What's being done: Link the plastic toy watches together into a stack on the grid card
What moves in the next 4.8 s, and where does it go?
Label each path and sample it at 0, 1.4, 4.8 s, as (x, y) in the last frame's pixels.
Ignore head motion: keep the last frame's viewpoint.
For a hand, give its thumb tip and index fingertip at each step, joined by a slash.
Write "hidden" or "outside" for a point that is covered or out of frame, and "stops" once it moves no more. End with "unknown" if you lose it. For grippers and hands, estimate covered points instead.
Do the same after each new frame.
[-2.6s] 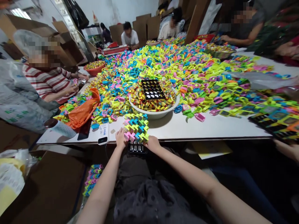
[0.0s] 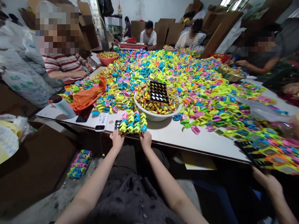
left hand: (125, 133)/(124, 134) (119, 123)/(121, 123) (128, 124)/(129, 123)
right hand: (140, 133)/(140, 133) (141, 131)/(140, 132) (140, 127)/(139, 126)

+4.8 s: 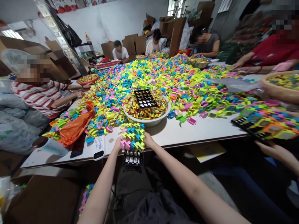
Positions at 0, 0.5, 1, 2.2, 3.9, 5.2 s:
left hand: (127, 140)/(128, 139) (126, 139)/(127, 138) (126, 142)/(126, 140) (130, 144)/(132, 142) (130, 146)/(129, 146) (134, 153)/(133, 150)

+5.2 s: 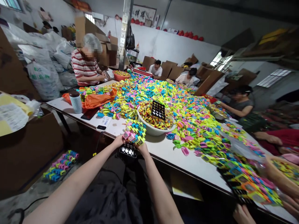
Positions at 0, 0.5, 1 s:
black grid card with stacked toy watches: (133, 137) (128, 133) (128, 133)
left hand: (129, 142)/(128, 140) (121, 137)/(122, 134) (112, 153)/(114, 149)
right hand: (134, 145)/(135, 142) (129, 139)/(130, 136) (129, 139)/(129, 138)

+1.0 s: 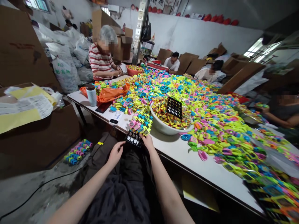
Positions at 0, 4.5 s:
black grid card with stacked toy watches: (139, 128) (136, 122)
right hand: (140, 134)/(140, 134) (146, 131)/(144, 132)

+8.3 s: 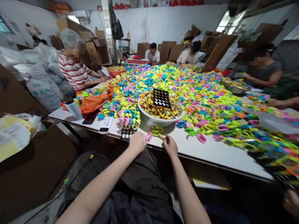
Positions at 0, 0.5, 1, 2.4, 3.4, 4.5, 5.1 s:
pink toy watch: (148, 137) (149, 137) (137, 144) (118, 137) (119, 126) stops
yellow-green toy watch: (156, 134) (157, 136) (160, 133) (161, 147) (157, 144) (155, 142) (136, 132)
left hand: (142, 139)/(140, 139) (148, 138)/(147, 138) (132, 143)/(134, 144) (127, 140)/(128, 141) (120, 131)/(122, 129) stops
right hand: (165, 139)/(165, 135) (163, 141)/(163, 138) (154, 141)/(158, 140) (150, 148)/(151, 148) (147, 149)/(149, 149) (147, 149)/(148, 148) (130, 137)/(129, 136)

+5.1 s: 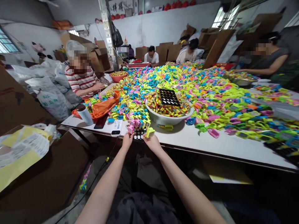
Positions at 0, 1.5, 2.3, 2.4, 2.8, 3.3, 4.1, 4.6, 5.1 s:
yellow-green toy watch: (149, 132) (137, 129) stops
right hand: (144, 137)/(143, 136) (136, 133)/(136, 132) stops

